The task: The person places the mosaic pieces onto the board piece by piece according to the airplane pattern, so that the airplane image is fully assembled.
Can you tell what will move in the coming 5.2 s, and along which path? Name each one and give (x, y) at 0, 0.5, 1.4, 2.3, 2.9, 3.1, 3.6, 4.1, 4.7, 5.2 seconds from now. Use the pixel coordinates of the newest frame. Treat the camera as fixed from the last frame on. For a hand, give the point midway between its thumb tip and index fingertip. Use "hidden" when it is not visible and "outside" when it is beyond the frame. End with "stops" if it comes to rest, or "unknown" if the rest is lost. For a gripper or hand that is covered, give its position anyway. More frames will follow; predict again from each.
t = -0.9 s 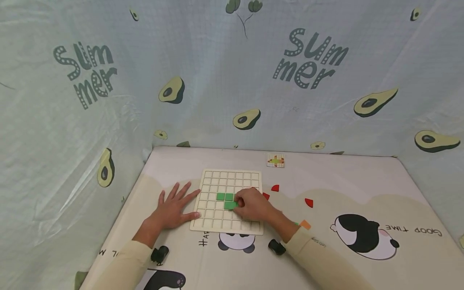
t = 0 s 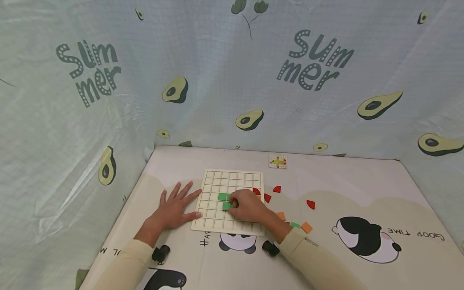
green square tile: (295, 226) (295, 226) (295, 226) (295, 226) (295, 226) (295, 226) (295, 226) (293, 225) (279, 218) (262, 213)
right hand: (227, 208) (224, 206) (221, 206) (229, 205) (261, 215) (273, 218) (292, 226) (291, 227) (279, 218) (261, 214)

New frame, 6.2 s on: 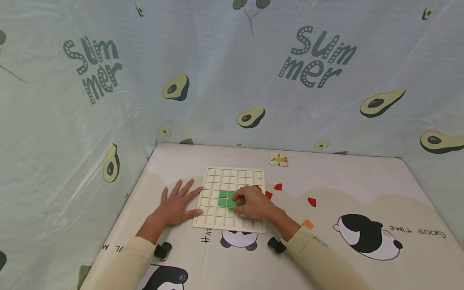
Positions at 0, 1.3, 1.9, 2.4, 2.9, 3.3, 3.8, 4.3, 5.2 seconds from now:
green square tile: (232, 205) (214, 201) stops
red quarter-circle tile: hidden hidden hidden hidden hidden (269, 195) (269, 199) (266, 197) (245, 195)
right hand: (231, 206) (213, 203) (212, 203) (221, 202) (255, 196) (266, 194) (267, 200) (264, 199) (244, 197)

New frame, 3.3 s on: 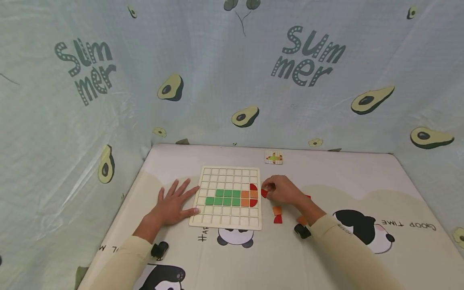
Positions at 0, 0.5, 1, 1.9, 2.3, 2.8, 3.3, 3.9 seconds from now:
red quarter-circle tile: (264, 193) (265, 197) (261, 195) (241, 193) (234, 193) (228, 193) (220, 192) (212, 192)
right hand: (262, 192) (262, 199) (259, 197) (239, 195) (232, 195) (226, 195) (219, 194) (211, 195)

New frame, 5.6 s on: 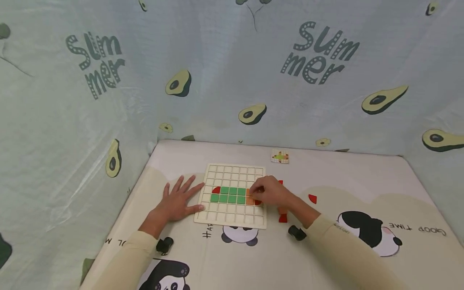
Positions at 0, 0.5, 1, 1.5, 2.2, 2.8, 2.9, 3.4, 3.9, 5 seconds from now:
red quarter-circle tile: (283, 218) (283, 218) (283, 220) (283, 219) (267, 214) (242, 208) (238, 208) (224, 205) (214, 203) (206, 197)
right hand: (248, 195) (280, 216) (281, 222) (281, 221) (265, 217) (242, 211) (238, 210) (223, 208) (213, 206) (205, 198)

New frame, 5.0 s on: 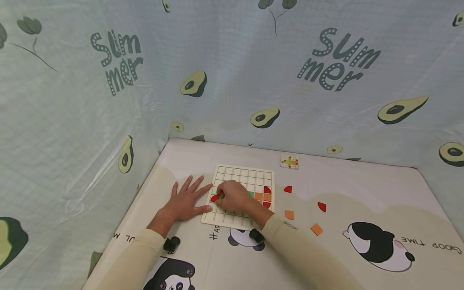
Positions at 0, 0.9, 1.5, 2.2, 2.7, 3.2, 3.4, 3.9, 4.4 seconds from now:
orange square tile: (289, 215) (289, 215) (289, 215) (290, 215) (291, 215) (290, 216) (289, 215) (284, 208) (277, 202)
right hand: (213, 199) (212, 199) (228, 195) (274, 208) (289, 216) (290, 218) (289, 217) (284, 210) (277, 204)

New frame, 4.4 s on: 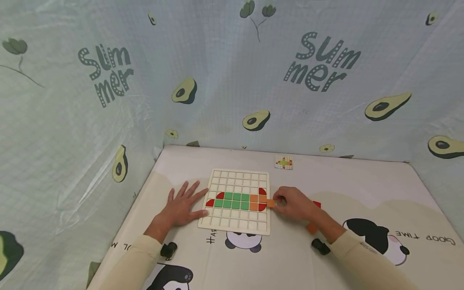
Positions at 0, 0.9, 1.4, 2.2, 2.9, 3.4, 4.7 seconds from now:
orange square tile: (271, 203) (256, 197) (249, 193) (239, 190) stops
right hand: (271, 205) (256, 198) (249, 194) (239, 191) (237, 190) (250, 187) (281, 191)

